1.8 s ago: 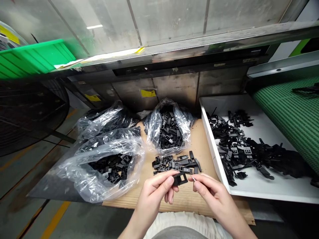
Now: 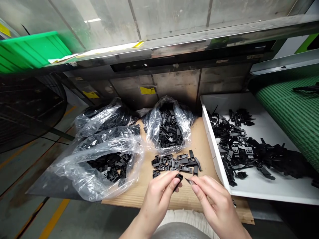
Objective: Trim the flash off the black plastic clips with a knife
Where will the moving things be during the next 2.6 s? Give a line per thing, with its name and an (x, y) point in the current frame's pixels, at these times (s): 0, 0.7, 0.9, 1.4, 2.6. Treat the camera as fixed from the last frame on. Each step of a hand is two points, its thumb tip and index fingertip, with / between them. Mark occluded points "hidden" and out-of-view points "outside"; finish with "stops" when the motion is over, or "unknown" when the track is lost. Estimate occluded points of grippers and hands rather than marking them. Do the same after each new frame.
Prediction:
black plastic clip: (179, 178) (184, 185) (176, 185) (172, 186) (177, 174)
small trimming knife: (199, 186) (206, 182) (200, 184) (183, 201) (200, 174)
left hand: (179, 180)/(183, 188) (183, 182)/(187, 196) (179, 178)/(182, 195) (173, 179)/(172, 197) (182, 172)/(180, 181)
right hand: (197, 187)/(187, 181) (195, 180)/(187, 176) (198, 179)/(192, 186) (177, 196)/(185, 218) (188, 169)/(186, 176)

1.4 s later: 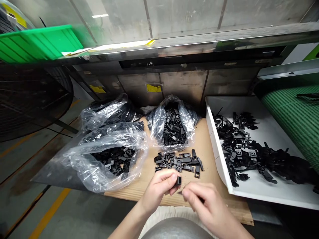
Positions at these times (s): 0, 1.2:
black plastic clip: (178, 181) (183, 169)
small trimming knife: (188, 195) (204, 171)
left hand: (180, 173)/(177, 191) (189, 168)/(185, 177)
right hand: (183, 190)/(190, 211) (193, 166)/(191, 172)

